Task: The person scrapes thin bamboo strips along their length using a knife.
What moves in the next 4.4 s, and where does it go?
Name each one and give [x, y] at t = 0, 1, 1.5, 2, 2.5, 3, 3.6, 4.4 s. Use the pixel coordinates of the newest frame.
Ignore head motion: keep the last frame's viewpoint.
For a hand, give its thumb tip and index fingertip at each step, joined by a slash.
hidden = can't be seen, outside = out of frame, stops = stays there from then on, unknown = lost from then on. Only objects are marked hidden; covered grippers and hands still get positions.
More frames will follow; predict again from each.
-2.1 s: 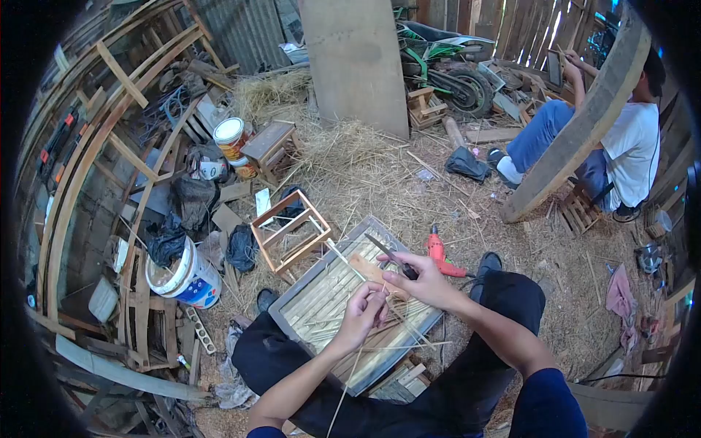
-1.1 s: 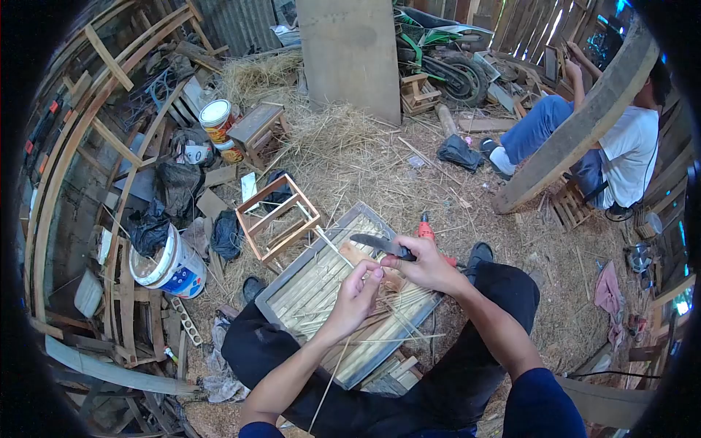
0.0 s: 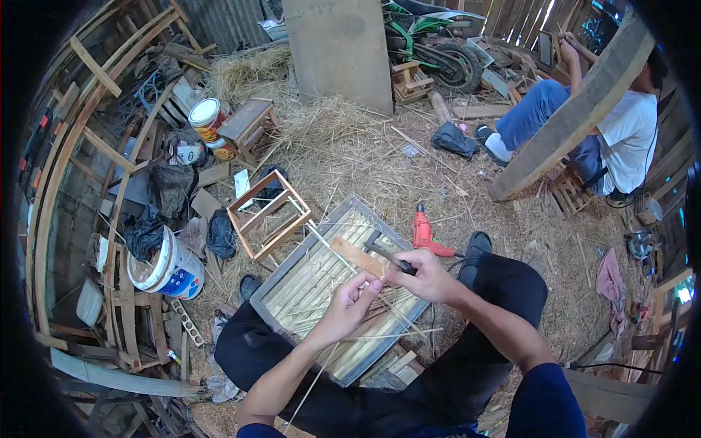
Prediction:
black-handled knife: [392, 258] [358, 246] [368, 242] [416, 222] [373, 278] [356, 286] [390, 229] [338, 294]
long thin bamboo strip: [333, 350] [330, 352] [345, 346] [352, 347] [356, 353] [340, 359] [312, 366] [327, 365]
left hand: [379, 284]/[384, 289] [351, 274]/[359, 281] [374, 269]/[379, 274] [376, 271]/[385, 278] [383, 275]/[385, 282] [361, 286]/[366, 293] [332, 293]/[339, 298] [352, 294]/[352, 293]
right hand: [388, 275]/[391, 279] [355, 273]/[356, 261] [381, 257]/[383, 253] [413, 244]/[426, 231] [390, 287]/[395, 274] [375, 293]/[385, 278] [401, 238]/[410, 235] [358, 299]/[368, 284]

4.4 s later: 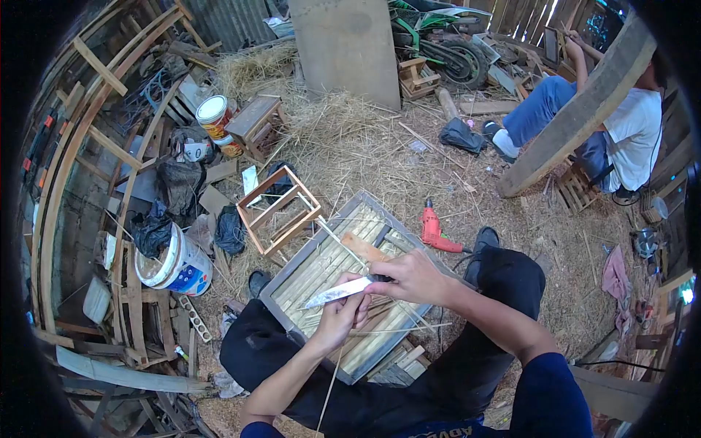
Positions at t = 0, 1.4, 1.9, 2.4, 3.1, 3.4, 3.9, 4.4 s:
black-handled knife: [350, 288] [363, 282] [385, 269] [404, 258] [381, 243] [415, 236] [362, 282] [379, 252]
long thin bamboo strip: [338, 359] [344, 357] [342, 359] [334, 360] [353, 351] [355, 347] [341, 352] [334, 357]
left hand: [364, 288]/[364, 286] [371, 283]/[373, 276] [365, 283]/[374, 286] [356, 290]/[363, 293] [373, 271]/[382, 277] [382, 284]/[390, 290] [367, 284]/[372, 283] [359, 286]/[365, 288]
right hand: [371, 293]/[380, 278] [380, 289]/[391, 273] [400, 272]/[413, 259] [415, 268]/[430, 257] [383, 265]/[382, 254] [400, 246]/[400, 244] [377, 293]/[377, 284] [394, 265]/[397, 253]

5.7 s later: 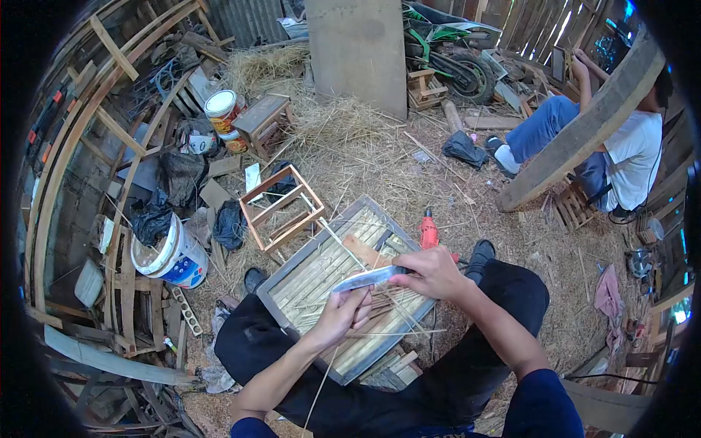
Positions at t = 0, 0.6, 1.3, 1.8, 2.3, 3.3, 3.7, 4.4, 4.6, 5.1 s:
black-handled knife: [377, 276] [418, 227] [362, 284] [389, 240] [375, 282] [428, 213] [384, 247] [357, 269] [358, 273] [391, 233]
long thin bamboo strip: [334, 355] [319, 361] [329, 358] [322, 363] [326, 356] [338, 367] [335, 355] [343, 347] stops
left hand: [367, 285]/[372, 290] [340, 288]/[347, 293] [360, 289]/[365, 289] [357, 296]/[362, 299] [354, 286]/[359, 281] [379, 312]/[381, 313] [367, 284]/[374, 282] [370, 272]/[372, 272] [372, 274]/[373, 274] [374, 285]/[376, 286]
right hand: [392, 282]/[399, 268] [427, 239]/[434, 234] [380, 291]/[388, 277] [404, 257]/[413, 250] [391, 288]/[395, 271] [439, 226]/[443, 221] [391, 269]/[393, 259] [376, 278]/[377, 268] [378, 282]/[379, 269] [408, 246]/[412, 240]

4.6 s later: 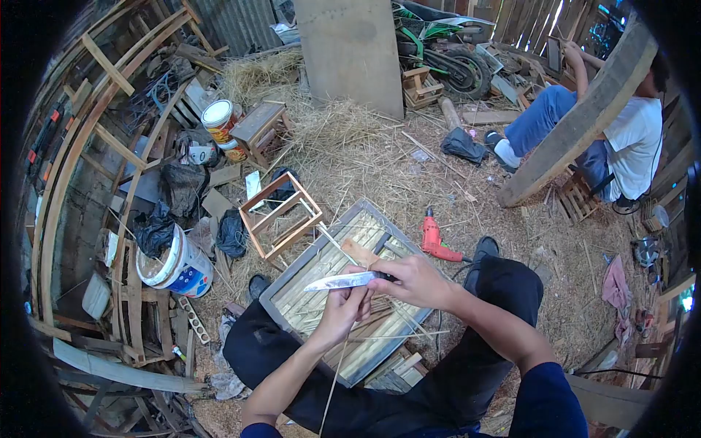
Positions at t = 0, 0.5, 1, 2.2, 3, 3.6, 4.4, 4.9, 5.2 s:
black-handled knife: [353, 279] [384, 238] [390, 265] [412, 221] [372, 255] [404, 257] [386, 265] [364, 276] [362, 269]
long thin bamboo strip: [342, 355] [340, 357] [338, 361] [339, 371] [350, 354] [375, 290] [287, 193] [296, 179] [278, 160]
left hand: [366, 280]/[367, 279] [368, 291]/[371, 292] [358, 290]/[365, 289] [364, 304]/[371, 309] [374, 288]/[380, 295] [387, 290]/[386, 284] [366, 287]/[369, 278] [346, 289]/[355, 285] [339, 287]/[346, 288]
right hand: [373, 287]/[374, 274] [402, 250]/[406, 243] [407, 274]/[411, 262] [424, 233]/[426, 227] [381, 277]/[385, 268] [410, 280]/[409, 277] [375, 286]/[373, 287] [359, 297]/[357, 302] [362, 290]/[357, 294]

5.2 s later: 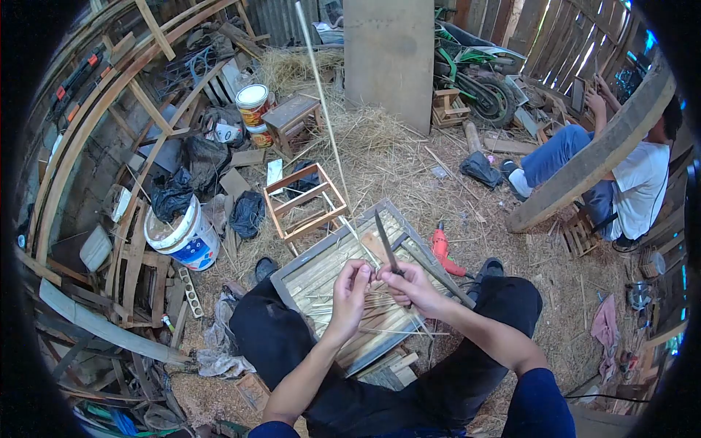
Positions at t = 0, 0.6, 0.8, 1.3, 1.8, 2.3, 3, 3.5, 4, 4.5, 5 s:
black-handled knife: [390, 254] [384, 285] [387, 290] [405, 270] [411, 275] [394, 274] [389, 278] [411, 262] [387, 267] [381, 269] [416, 258]
long thin bamboo strip: [333, 142] [423, 155] [421, 156] [416, 183] [420, 200] [377, 172] [427, 191] [426, 199] [369, 188] [400, 191] [427, 217]
left hand: [368, 267]/[373, 269] [389, 289]/[391, 285] [392, 295]/[393, 289] [388, 293]/[394, 297] [387, 305]/[391, 309] [382, 287]/[384, 289] [390, 289]/[390, 290] [387, 301]/[390, 302] [374, 278]/[384, 280] [382, 276]/[390, 285] [389, 292]/[393, 301]
right hand: [387, 273]/[380, 277] [395, 293]/[400, 277] [399, 297]/[404, 278] [415, 279]/[423, 262] [421, 282]/[433, 270] [408, 281]/[420, 268] [407, 281]/[419, 263] [425, 271]/[439, 259] [401, 276]/[414, 263] [398, 277]/[408, 259] [431, 266]/[447, 254]

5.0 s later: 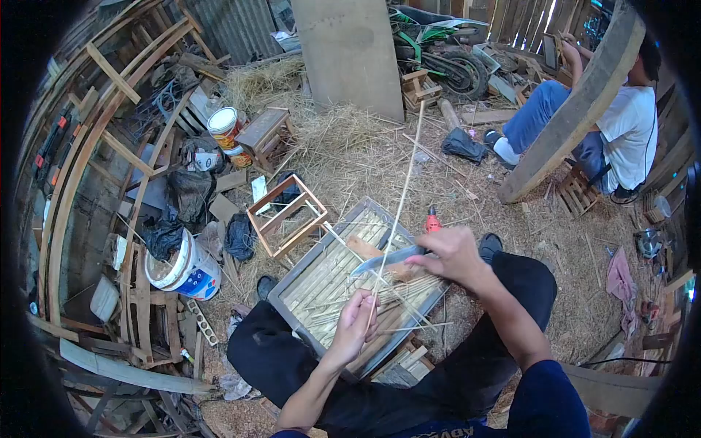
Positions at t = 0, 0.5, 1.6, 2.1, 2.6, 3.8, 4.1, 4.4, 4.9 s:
black-handled knife: [394, 257] [384, 267] [358, 268] [400, 244] [385, 252] [399, 226] [393, 208] [390, 220] [395, 228]
long thin bamboo strip: [398, 214] [377, 223] [367, 221] [389, 243] [378, 246] [372, 260] [379, 254] [376, 264] [372, 264]
left hand: [371, 297]/[378, 305] [371, 290]/[379, 289] [356, 290]/[366, 293] [373, 301]/[381, 301] [380, 265]/[386, 261] [365, 275]/[377, 275] [379, 242]/[386, 237] [371, 245]/[386, 243] [371, 245]/[384, 245]
right hand: [411, 263]/[426, 247] [399, 274]/[417, 261] [377, 274]/[386, 251] [416, 251]/[429, 240] [400, 261]/[414, 249] [413, 233]/[425, 221] [403, 219]/[414, 210] [397, 230]/[404, 227] [396, 227]/[397, 249]

